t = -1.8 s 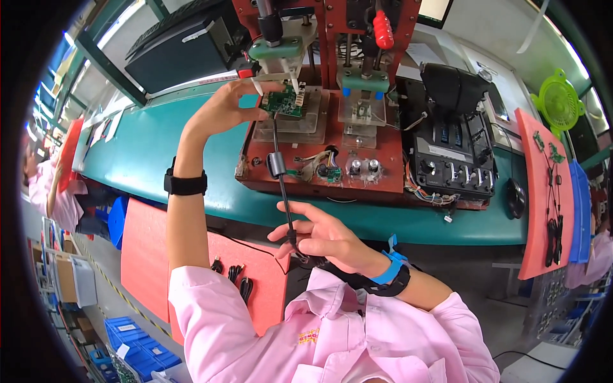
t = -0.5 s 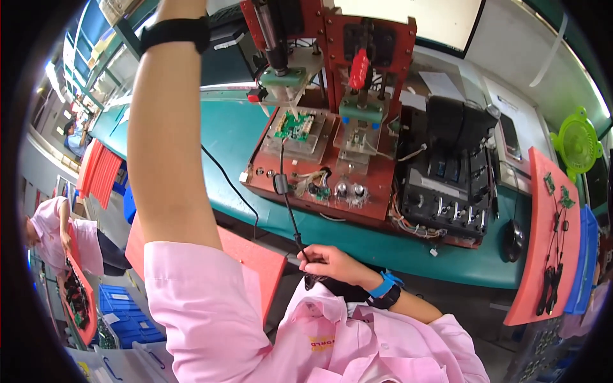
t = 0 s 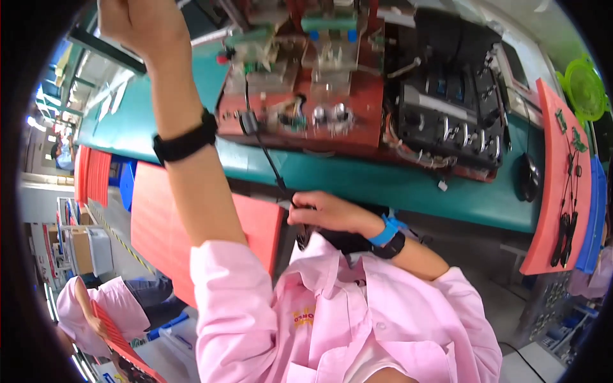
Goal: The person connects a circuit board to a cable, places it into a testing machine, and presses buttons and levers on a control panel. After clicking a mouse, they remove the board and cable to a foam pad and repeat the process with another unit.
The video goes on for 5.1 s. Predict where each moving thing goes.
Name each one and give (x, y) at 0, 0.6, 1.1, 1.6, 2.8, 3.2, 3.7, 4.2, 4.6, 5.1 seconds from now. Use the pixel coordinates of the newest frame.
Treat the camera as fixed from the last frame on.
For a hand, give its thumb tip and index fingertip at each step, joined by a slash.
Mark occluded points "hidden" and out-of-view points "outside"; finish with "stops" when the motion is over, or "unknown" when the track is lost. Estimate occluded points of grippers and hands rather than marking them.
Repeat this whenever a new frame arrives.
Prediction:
black USB cable with ferrite bead: (291, 199) (287, 209) (263, 210) (259, 205) (231, 193) (240, 186) (235, 186) (231, 185) (226, 184) (195, 174)
right hand: (289, 217)/(295, 219) (290, 209)/(286, 207) (280, 213)/(280, 209) (275, 210)/(276, 197) (368, 218)/(370, 196) (279, 104)/(284, 94) (238, 115)/(245, 111) (228, 112)/(235, 109) (226, 114)/(233, 109) (225, 136)/(232, 126)

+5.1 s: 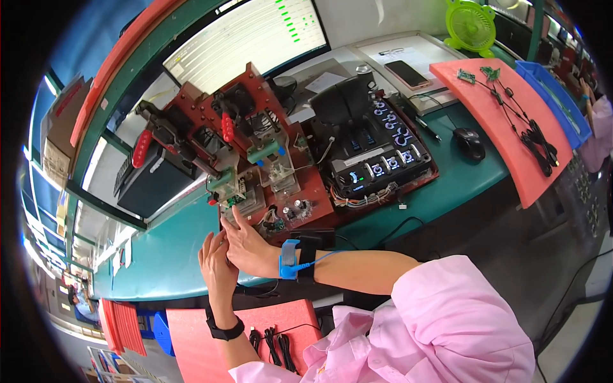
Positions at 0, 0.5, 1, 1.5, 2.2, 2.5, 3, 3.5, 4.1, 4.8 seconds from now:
left hand: (230, 253)/(228, 239) (260, 240)/(248, 216) (242, 253)/(244, 234) (262, 251)/(251, 223) (277, 229)/(273, 223) (271, 230)/(264, 227) (268, 241)/(249, 225) (276, 245)/(251, 224) (291, 237)/(257, 211) (303, 237)/(278, 208)
right hand: (236, 257)/(238, 248) (291, 265)/(293, 249) (279, 265)/(262, 229) (288, 265)/(265, 231) (350, 246)/(348, 244) (351, 248)/(349, 246) (348, 261)/(349, 251) (300, 252)/(284, 220) (321, 261)/(306, 237) (340, 258)/(339, 255)

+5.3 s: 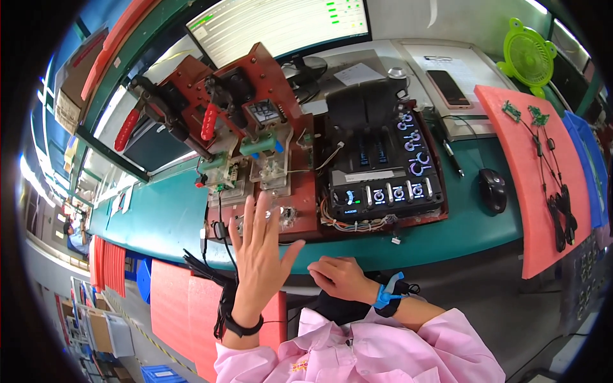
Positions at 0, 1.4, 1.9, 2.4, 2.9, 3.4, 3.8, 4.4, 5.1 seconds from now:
left hand: (297, 243)/(279, 211) (282, 245)/(269, 211) (279, 243)/(266, 205) (303, 238)/(295, 247) (308, 231)/(299, 240) (307, 229)/(300, 238) (306, 230)/(299, 239) (307, 235)/(300, 243) (305, 236)/(298, 245)
right hand: (314, 274)/(314, 270) (315, 273)/(316, 269) (313, 273)/(315, 270) (364, 201)/(368, 196) (329, 166)/(330, 165) (325, 169)/(324, 163) (330, 158)/(333, 154) (331, 180)/(335, 165) (367, 189)/(368, 178)

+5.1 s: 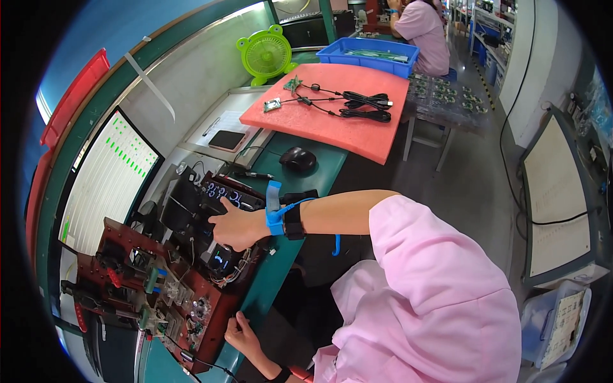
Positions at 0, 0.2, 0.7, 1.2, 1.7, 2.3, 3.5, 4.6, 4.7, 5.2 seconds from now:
black throttle lever: (182, 204) (182, 204) (182, 204) (182, 204) (182, 204) (182, 204) (182, 204) (182, 204) (182, 204) (177, 221)
left hand: (237, 312)/(243, 323) (237, 310)/(243, 322) (244, 312)/(249, 325) (247, 312)/(250, 326) (248, 310)/(251, 324) (248, 311)/(251, 325) (248, 311)/(251, 324) (250, 311)/(252, 324) (250, 311)/(252, 325) (245, 316)/(251, 330)
right hand: (232, 248)/(227, 242) (222, 238)/(216, 225) (241, 218)/(241, 204) (241, 201)/(232, 196) (237, 202)/(247, 193) (239, 197)/(236, 195) (242, 193)/(234, 191) (219, 184)/(219, 181) (219, 180)/(220, 178) (157, 227)/(163, 217)

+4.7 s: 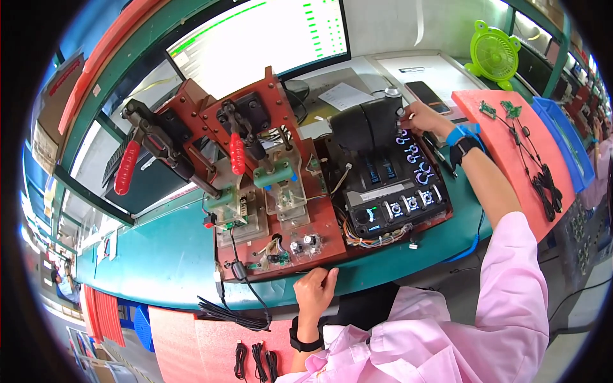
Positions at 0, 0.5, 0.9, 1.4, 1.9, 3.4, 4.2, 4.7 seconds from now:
black throttle lever: (365, 124) (341, 131) (337, 130) (339, 129) (358, 140) (355, 122) (358, 117) (358, 116)
left hand: (335, 269)/(324, 281) (326, 269)/(316, 283) (322, 273)/(315, 285) (326, 283)/(317, 283) (325, 272)/(315, 285) (333, 267)/(323, 280) stops
right hand: (402, 128)/(402, 126) (310, 118)/(320, 112) (303, 115)/(316, 111) (299, 118)/(317, 115) (332, 183)/(344, 143) (309, 126)/(323, 118) (312, 114)/(322, 116) (314, 116)/(322, 117)

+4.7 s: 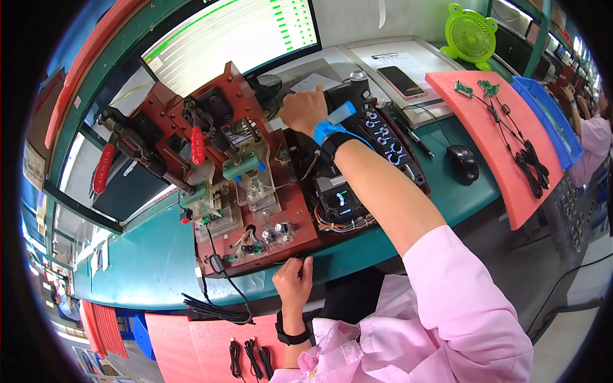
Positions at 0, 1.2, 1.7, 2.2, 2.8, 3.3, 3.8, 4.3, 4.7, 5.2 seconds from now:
right hand: (284, 107)/(292, 108) (455, 159)/(461, 142) (457, 162)/(457, 149) stops

